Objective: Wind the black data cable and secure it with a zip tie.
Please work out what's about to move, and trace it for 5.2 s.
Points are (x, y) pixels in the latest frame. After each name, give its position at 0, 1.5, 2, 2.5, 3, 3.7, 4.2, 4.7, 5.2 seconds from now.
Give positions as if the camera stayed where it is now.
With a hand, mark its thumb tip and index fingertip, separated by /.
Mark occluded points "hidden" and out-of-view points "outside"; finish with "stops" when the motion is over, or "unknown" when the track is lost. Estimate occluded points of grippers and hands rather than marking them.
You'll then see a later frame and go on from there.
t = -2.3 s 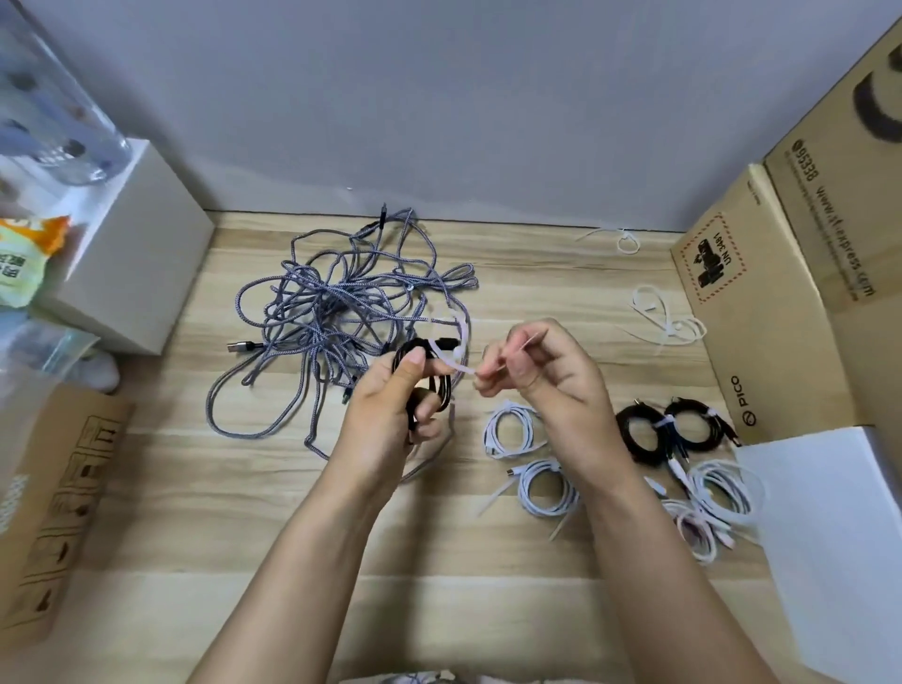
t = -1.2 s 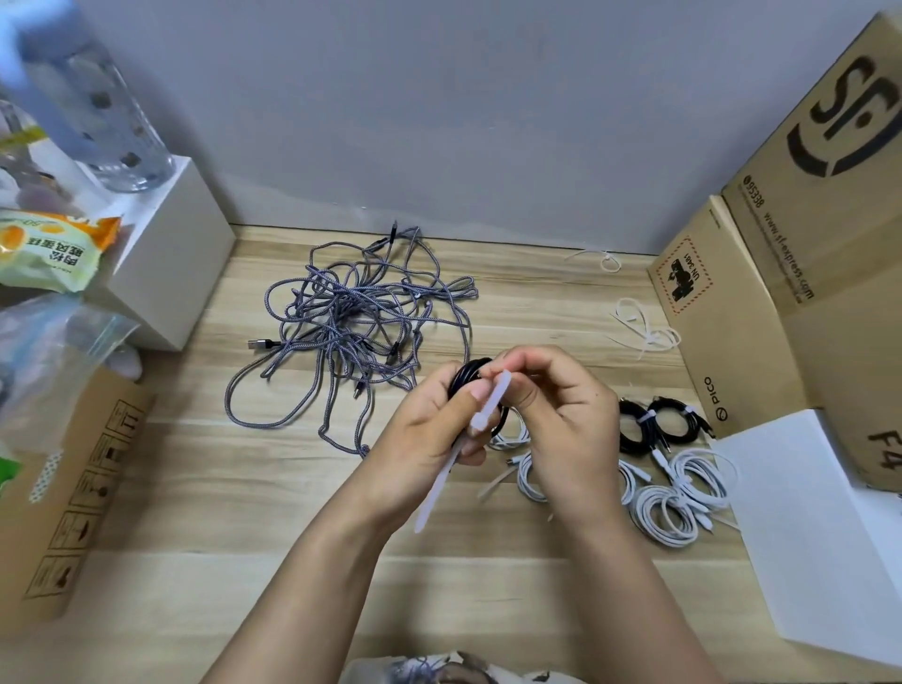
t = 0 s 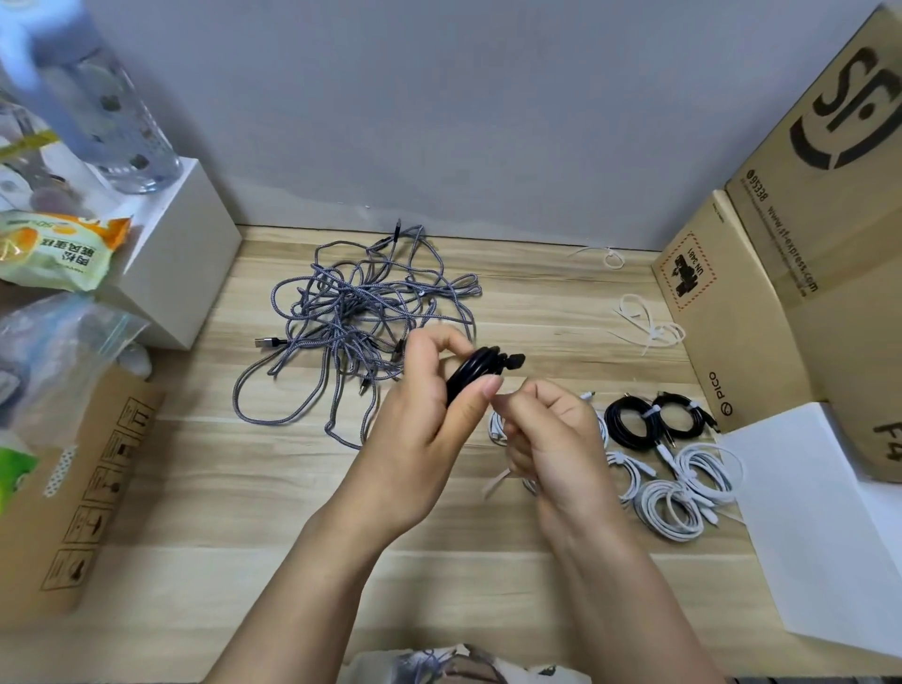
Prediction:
black data cable: (475, 372) (456, 373) (450, 364) (444, 363) (449, 365) (450, 365) (457, 372) (477, 404) (485, 422)
white zip tie: hidden (493, 324) (472, 379) (474, 377) (468, 376) (468, 374) (470, 377) (478, 443) (492, 444)
left hand: (497, 377)/(475, 356) (464, 352)/(453, 394) (441, 340)/(433, 381) (461, 352)/(456, 387) (469, 354)/(445, 395) (469, 358)/(449, 397) (471, 376)/(453, 406) (499, 409)/(478, 416) (480, 411)/(479, 438)
right hand: (488, 391)/(520, 430) (514, 384)/(462, 391) (495, 408)/(483, 463) (490, 379)/(528, 456) (484, 377)/(523, 455) (481, 375)/(520, 460) (484, 373)/(535, 442) (478, 375)/(516, 443) (459, 373)/(450, 390)

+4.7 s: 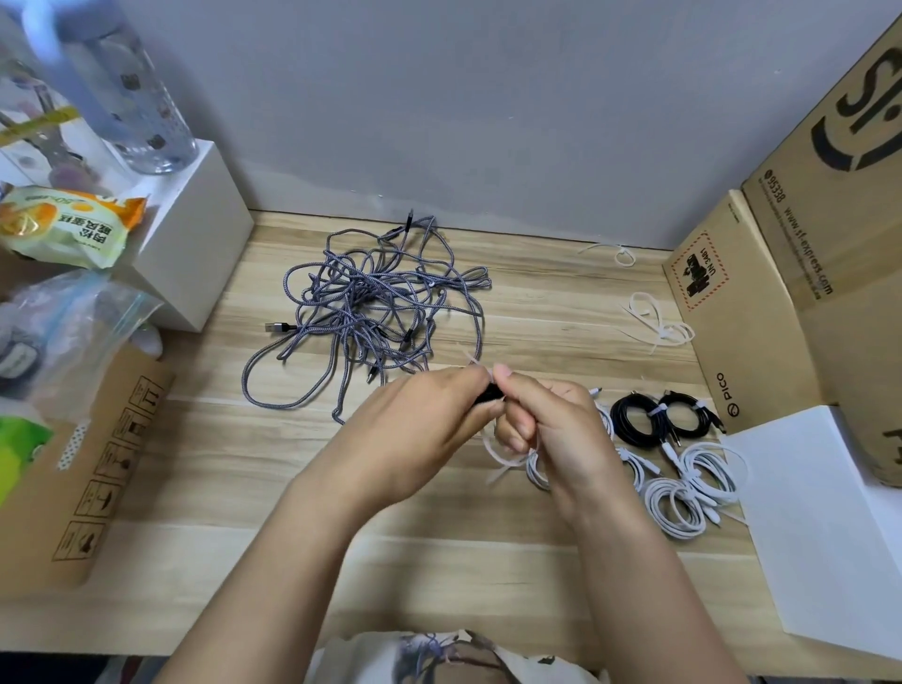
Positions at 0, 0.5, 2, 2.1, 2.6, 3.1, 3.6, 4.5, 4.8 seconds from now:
black data cable: (489, 392) (497, 410) (464, 400) (462, 394) (458, 370) (461, 384) (472, 412) (462, 405) (475, 412)
white zip tie: (489, 430) (505, 431) (488, 391) (485, 393) (518, 407) (502, 397) (493, 429) (481, 420) (480, 425)
left hand: (511, 397)/(489, 405) (494, 398)/(491, 425) (448, 338)/(455, 398) (459, 343)/(453, 393) (453, 321)/(463, 386) (529, 416)/(454, 422) (528, 453)/(475, 455) (507, 434)/(474, 447) (513, 434)/(505, 455)
right hand: (491, 363)/(528, 430) (473, 360)/(463, 377) (604, 341)/(574, 376) (592, 353)/(562, 388) (678, 341)/(631, 389) (545, 390)/(549, 336) (504, 441)/(523, 375) (508, 414)/(498, 389) (494, 424)/(494, 402)

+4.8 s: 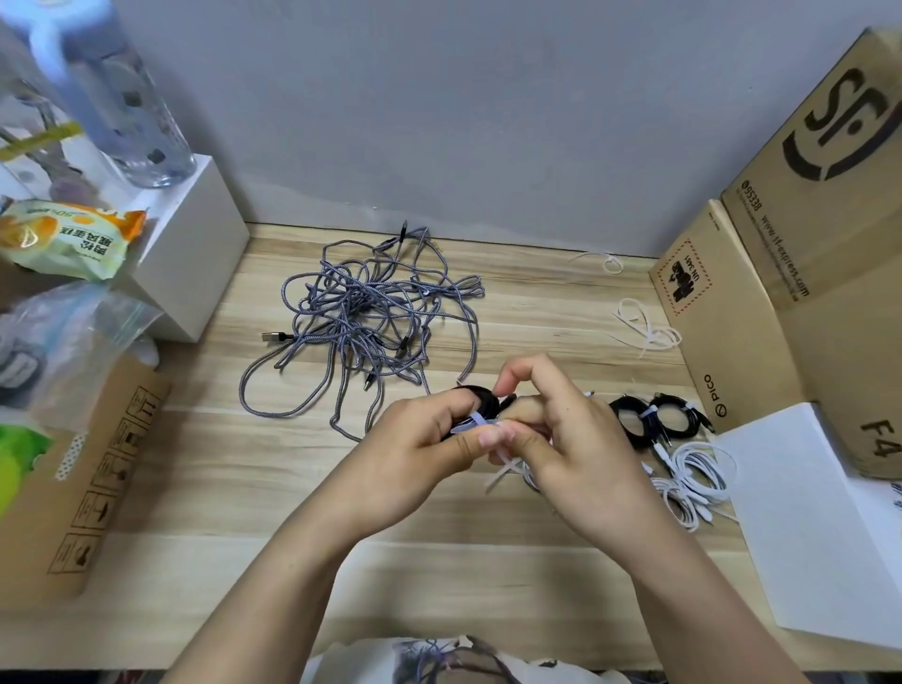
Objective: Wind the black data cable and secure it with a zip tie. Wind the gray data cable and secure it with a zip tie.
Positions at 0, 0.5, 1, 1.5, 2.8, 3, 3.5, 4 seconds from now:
black data cable: (476, 406) (452, 403) (461, 449) hidden (592, 538) (596, 539) (612, 531) (612, 531)
white zip tie: (479, 422) (482, 437) (454, 465) hidden (595, 499) (599, 502) (596, 501) (593, 499)
left hand: (511, 430)/(504, 451) (495, 432)/(453, 451) (496, 495)/(465, 496) (525, 459)/(535, 382) (581, 553)/(591, 523) (598, 557)/(577, 519) (494, 505)/(507, 492) (360, 446)/(371, 454)
right hand: (493, 422)/(492, 399) (493, 437)/(506, 405) (435, 467)/(433, 459) (406, 419)/(408, 424) (589, 499)/(589, 471) (594, 504)/(596, 468) (518, 478)/(512, 452) (439, 396)/(430, 391)

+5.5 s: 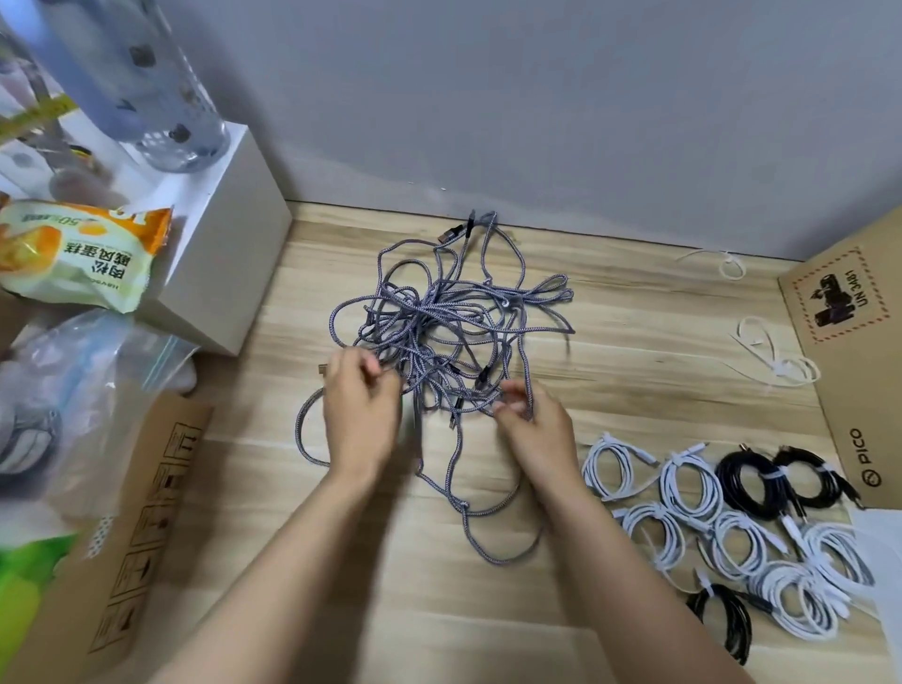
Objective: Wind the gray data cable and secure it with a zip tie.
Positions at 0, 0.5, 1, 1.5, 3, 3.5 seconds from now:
gray braided data cable: (437, 369) (442, 369) (464, 389) (446, 444) (500, 352) (500, 359)
left hand: (385, 367)/(379, 367) (391, 314)/(409, 324) (443, 415)/(461, 433) (370, 328)/(385, 320) (413, 281)/(453, 298) (435, 291)/(480, 313)
right hand: (493, 405)/(495, 384) (483, 395)/(522, 342) (507, 406)/(457, 360) (535, 439)/(522, 512) (461, 341)/(452, 334) (435, 333)/(447, 365)

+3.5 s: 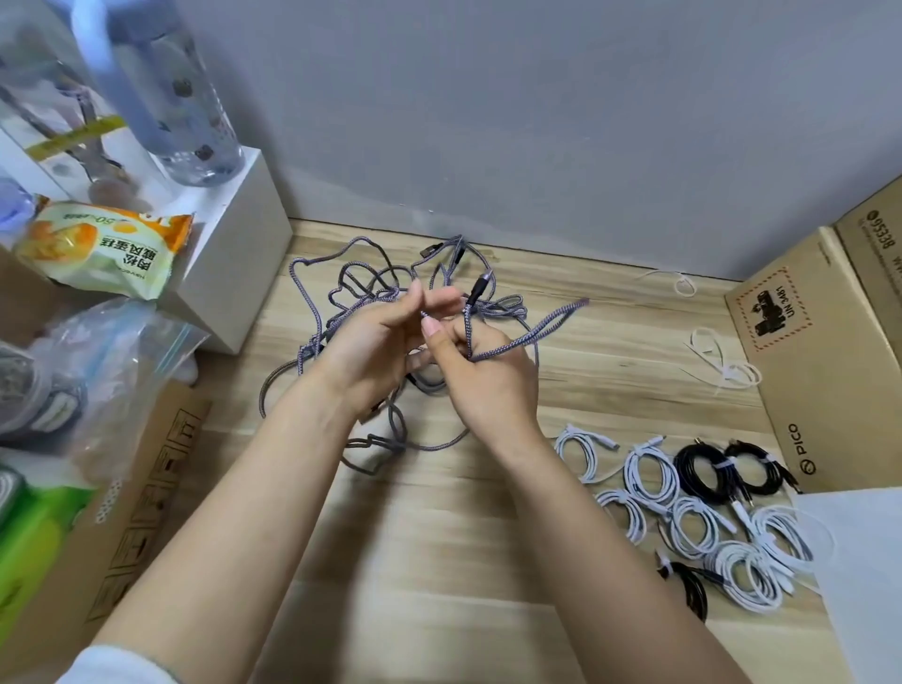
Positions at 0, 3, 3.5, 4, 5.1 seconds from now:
gray braided data cable: (479, 350) (503, 390) (478, 393) (519, 366) (536, 367)
left hand: (423, 285)/(461, 302) (371, 289)/(402, 291) (426, 302)/(442, 310) (393, 304)/(396, 307) (383, 296)/(386, 303)

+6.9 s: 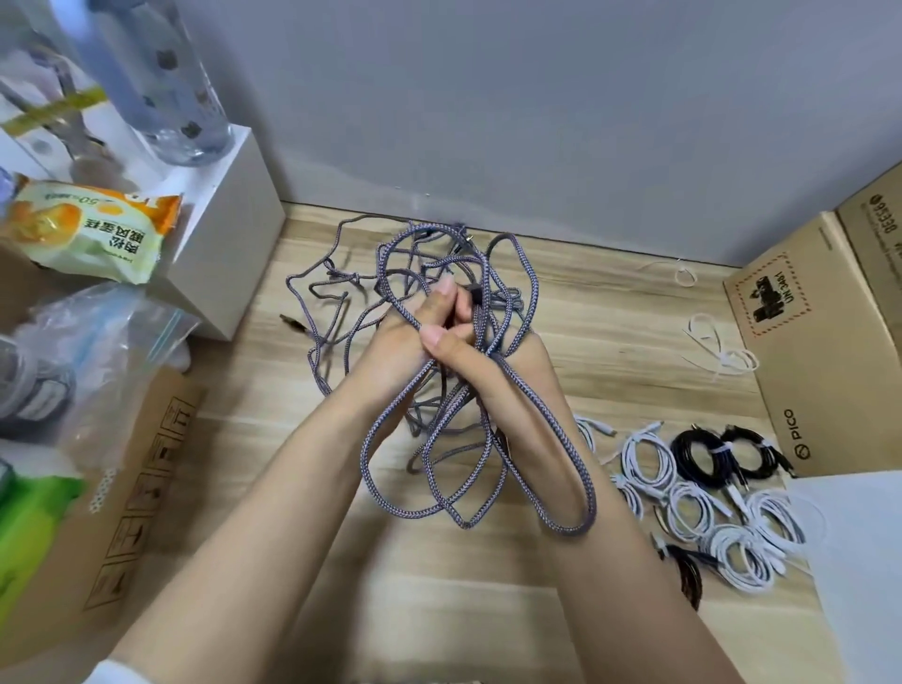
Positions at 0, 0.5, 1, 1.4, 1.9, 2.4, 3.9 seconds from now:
gray braided data cable: (468, 374) (488, 367) (509, 359) (506, 348) (594, 355) (521, 422) (526, 644)

